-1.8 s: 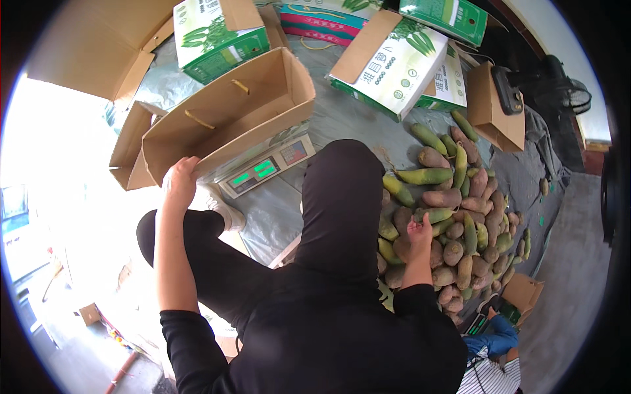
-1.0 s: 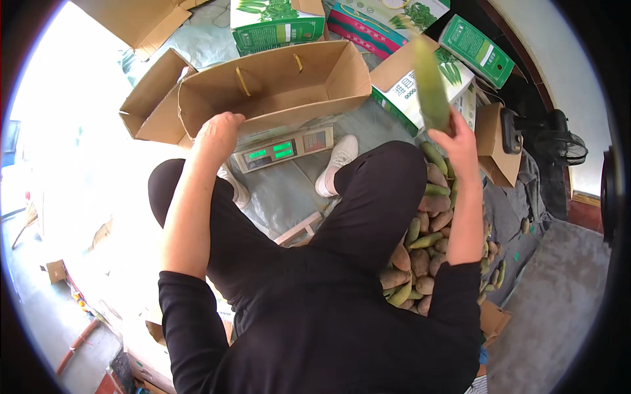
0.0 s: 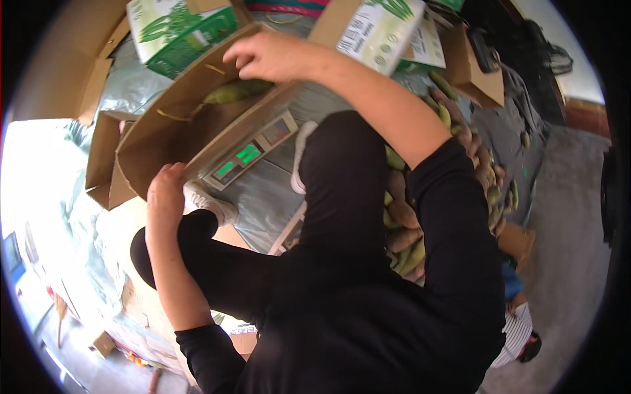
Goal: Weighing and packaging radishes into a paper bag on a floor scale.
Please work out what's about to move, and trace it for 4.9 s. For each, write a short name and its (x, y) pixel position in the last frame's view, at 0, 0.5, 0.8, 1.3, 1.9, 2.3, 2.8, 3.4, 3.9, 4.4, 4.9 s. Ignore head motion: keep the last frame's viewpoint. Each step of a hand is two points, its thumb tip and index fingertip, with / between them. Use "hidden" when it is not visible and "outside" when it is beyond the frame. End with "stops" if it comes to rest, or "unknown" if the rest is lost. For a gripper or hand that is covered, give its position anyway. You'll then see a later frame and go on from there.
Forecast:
open cardboard gift bag with yellow handles: (207, 110) (227, 103) (217, 108) (214, 103) (212, 103) (206, 112) (203, 114) (207, 114) (219, 104) (212, 104) (209, 105)
reddish-brown radish: hidden (368, 164) (352, 163) (369, 163) (379, 127) (389, 83) (204, 107) (203, 134) stops
right hand: (252, 71)/(237, 57) (396, 164)/(394, 157) (365, 173)/(363, 162) (343, 167)/(341, 163) (376, 155)/(378, 141) (405, 94)/(418, 68) (209, 108)/(207, 70) (208, 106)/(206, 90) (370, 115)/(371, 111) (352, 141)/(357, 134) (362, 140)/(359, 142)

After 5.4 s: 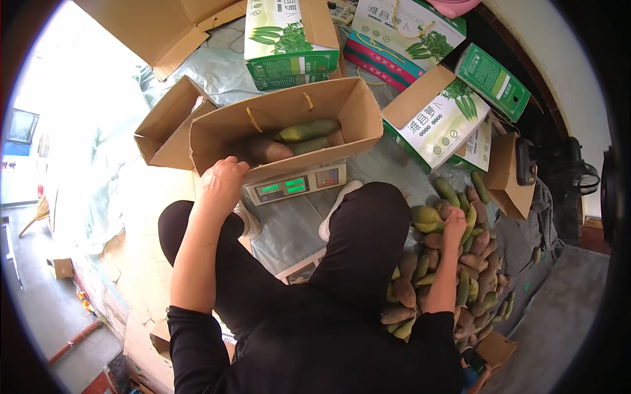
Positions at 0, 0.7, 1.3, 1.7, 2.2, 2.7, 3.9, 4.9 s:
open cardboard gift bag with yellow handles: (286, 133) (283, 132) (274, 136) (270, 136) (272, 135) (275, 133) (293, 134) (290, 133)
yellow-green radish with long root: (426, 218) (287, 95) (315, 101) (315, 101) (296, 124) (293, 135) hidden (273, 158)
left hand: (239, 178)/(243, 172) (239, 182)/(245, 179) (238, 188)/(250, 175) (242, 188)/(249, 179) (242, 186)/(252, 178) (244, 184)/(252, 178) (230, 171)/(240, 155) (233, 176)/(240, 164)
right hand: (454, 209)/(449, 208) (370, 50)/(358, 62) (305, 146)/(306, 136) (280, 170)/(284, 156) (333, 131)/(331, 128) (333, 155)/(334, 140) (396, 264)/(395, 261) (398, 294)/(416, 285)

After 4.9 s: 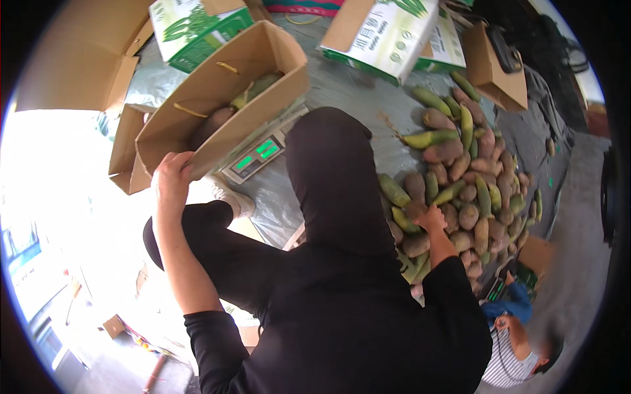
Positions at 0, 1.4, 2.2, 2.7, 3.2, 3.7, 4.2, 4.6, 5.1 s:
plump brown radish: (416, 212) (252, 94) stops
thick green radish: (393, 190) (393, 190) (384, 183) (397, 179) (410, 176) (339, 17) (201, 129) (174, 145) (216, 117)
right hand: (416, 222)/(433, 207) (289, 73)/(285, 57) (387, 186)/(387, 173) (385, 185)/(386, 176) (406, 174)/(415, 159) (358, 25)/outside (194, 133)/(187, 112) (282, 62)/(275, 44) (382, 139)/(382, 130)

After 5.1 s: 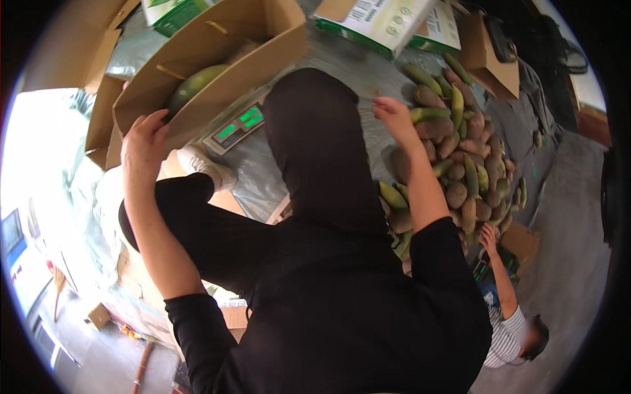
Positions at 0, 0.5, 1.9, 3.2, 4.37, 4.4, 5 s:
open cardboard gift bag with yellow handles: (212, 74) (215, 71) (193, 76) (199, 76) (202, 69) (202, 69) (178, 82)
large pale green radish: hidden (364, 175) outside (233, 72) stops
left hand: (163, 128)/(163, 112) (158, 130)/(159, 115) (172, 124)/(169, 115) (171, 123)/(167, 114) (130, 129)/(126, 140) (138, 129)/(132, 141) (137, 151)/(138, 156)
right hand: (372, 109)/(371, 101) (358, 154)/(369, 144) outside (373, 142)/(371, 138) (295, 7)/(317, 14) (291, 11)/(316, 15) (253, 4)/(268, 3)

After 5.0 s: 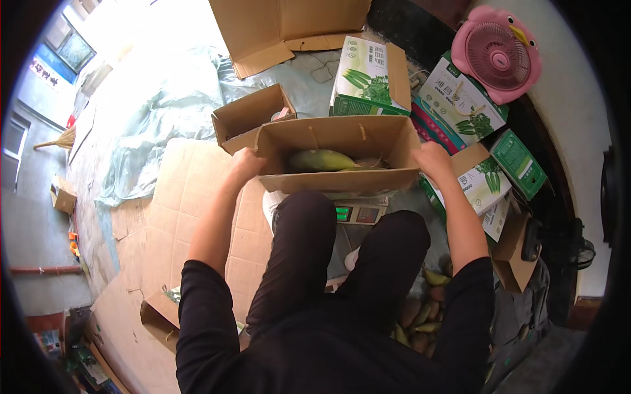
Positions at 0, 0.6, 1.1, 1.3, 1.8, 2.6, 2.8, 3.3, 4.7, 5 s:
open cardboard gift bag with yellow handles: (337, 155) (215, 219) (221, 280) (221, 282) (222, 281) (213, 294) (202, 297) (181, 290) hidden hidden
left hand: (262, 161)/(256, 163) (166, 251)/(165, 251) (176, 298)/(171, 300) (169, 285)/(162, 284) (282, 256)/(277, 252) (271, 302)/(267, 294) (263, 322)/(263, 310) (232, 320)/(230, 317) (310, 167)/(310, 164) (312, 167)/(310, 164)
right hand: (415, 153)/(420, 156) (265, 193)/(267, 188) (236, 229)/(243, 225) (255, 195)/(264, 193) (414, 175)/(413, 179) (463, 196)/(461, 200) (466, 213)/(464, 215) (438, 243)/(436, 245) (522, 179)/(529, 183) (525, 184)/(530, 188)

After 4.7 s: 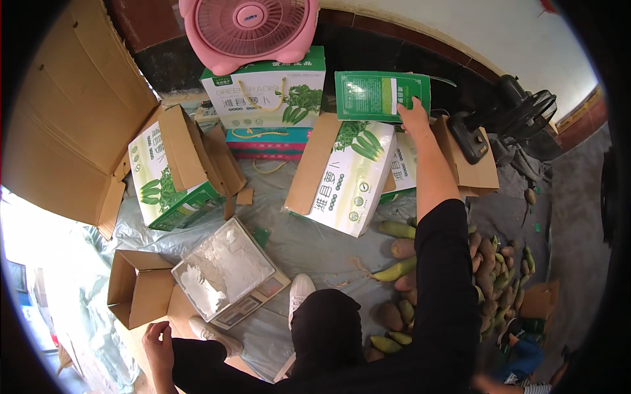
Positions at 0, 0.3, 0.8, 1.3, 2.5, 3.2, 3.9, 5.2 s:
green and white gift bag: (383, 97) (395, 99) (428, 156) (183, 330) (177, 278) (190, 275) (192, 281) (191, 281)
dusty green radish: hidden hidden hidden hidden hidden hidden (397, 361) (190, 303)
left hand: (168, 329)/(167, 325) (168, 329)/(167, 326) (162, 339)/(160, 334) outside (193, 335)/(193, 309) (193, 325)/(187, 308) (195, 329)/(195, 321) (199, 330)/(204, 323)
right hand: (401, 106)/(414, 100) (409, 109)/(419, 105) (489, 165)/(498, 137) (246, 363)/(235, 362) (367, 299)/(365, 293) (387, 347)/(384, 340) (402, 364)/(395, 353) (206, 313)/(187, 290)

